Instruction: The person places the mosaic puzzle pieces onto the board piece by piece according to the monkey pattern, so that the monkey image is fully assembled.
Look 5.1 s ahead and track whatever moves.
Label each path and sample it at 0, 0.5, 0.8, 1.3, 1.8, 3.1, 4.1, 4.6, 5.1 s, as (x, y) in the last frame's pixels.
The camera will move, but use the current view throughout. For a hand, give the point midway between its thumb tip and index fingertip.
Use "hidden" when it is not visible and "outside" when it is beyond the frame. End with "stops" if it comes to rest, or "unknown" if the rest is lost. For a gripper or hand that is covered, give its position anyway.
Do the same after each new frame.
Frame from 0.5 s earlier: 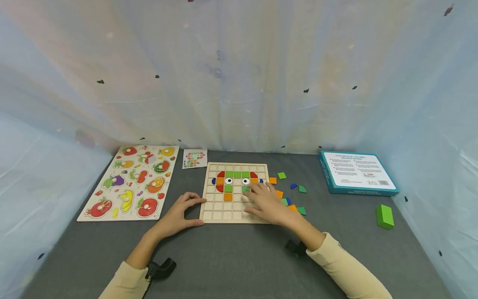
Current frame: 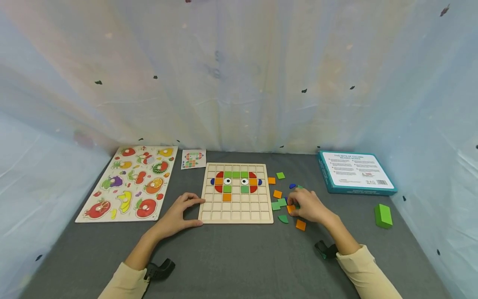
orange square tile: (291, 209) (249, 194) (235, 195) stops
orange square tile: (301, 225) (301, 225) (301, 225) (301, 225) (301, 225) (237, 202) (236, 206) stops
orange square tile: (277, 194) (277, 194) (277, 194) (277, 194) (277, 194) (277, 194) (277, 194) (277, 194) (265, 192)
right hand: (287, 212) (247, 194) (231, 194) (232, 206) (255, 208) (231, 203) (234, 221) (272, 195) (259, 193)

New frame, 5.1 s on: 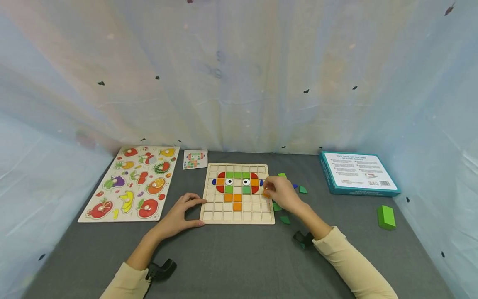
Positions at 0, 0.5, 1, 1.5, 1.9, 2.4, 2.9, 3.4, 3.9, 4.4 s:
orange square tile: (267, 193) (237, 213) stops
green square tile: (284, 204) (284, 204) (284, 204) (284, 204) (284, 204) (284, 204) (284, 204) (284, 204) (277, 199) (228, 203)
right hand: (260, 193) (235, 211) (234, 233) (234, 239) (246, 220) (294, 193) (299, 191) (283, 189) (271, 201) (224, 203)

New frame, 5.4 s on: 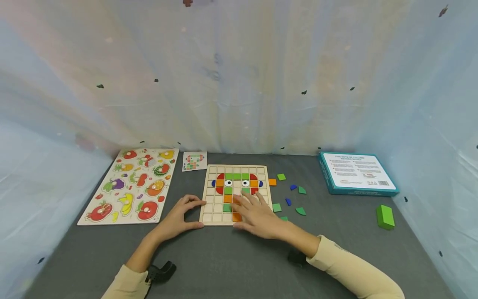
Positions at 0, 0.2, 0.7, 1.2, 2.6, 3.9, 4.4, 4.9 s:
green square tile: (276, 208) (276, 206) (274, 203) (228, 213) (227, 217) stops
right hand: (230, 216) (259, 208) (270, 204) (225, 212) (224, 232) (294, 188) (295, 193) (289, 187)

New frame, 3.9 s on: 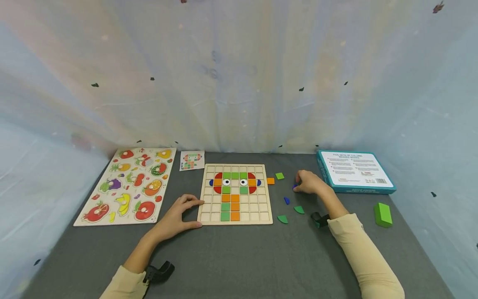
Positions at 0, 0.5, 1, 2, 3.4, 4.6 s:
lime green square tile: (279, 176) (279, 176) (279, 176) (215, 205) stops
green quarter-circle tile: hidden (298, 190) (298, 190) (299, 192) (298, 192) (246, 206)
right hand: (292, 187) (293, 192) (287, 186) (210, 203) (293, 193) (239, 202)

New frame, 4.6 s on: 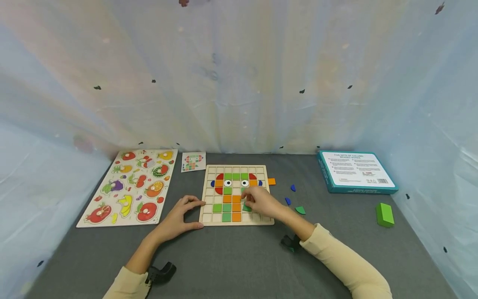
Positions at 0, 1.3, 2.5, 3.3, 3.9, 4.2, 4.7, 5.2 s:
green quarter-circle tile: (300, 210) (300, 210) (272, 199) (236, 199) (239, 199) (235, 195) (223, 187) (217, 196)
right hand: (240, 202) (246, 219) (268, 201) (230, 200) (234, 201) (227, 196) (217, 189) (214, 194)

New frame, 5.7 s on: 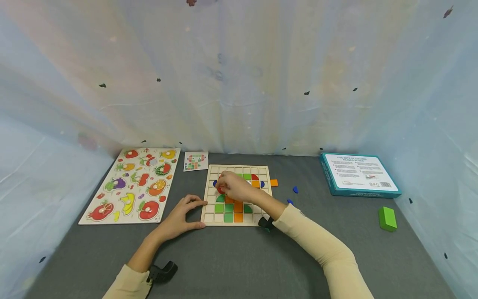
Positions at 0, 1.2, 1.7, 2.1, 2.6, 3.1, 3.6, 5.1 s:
orange square tile: (274, 183) (274, 183) (274, 183) (274, 183) (274, 182) (252, 193) (226, 207) (218, 217)
right hand: (215, 192) (258, 199) (280, 224) (282, 209) (269, 184) (271, 188) (221, 207) (212, 217)

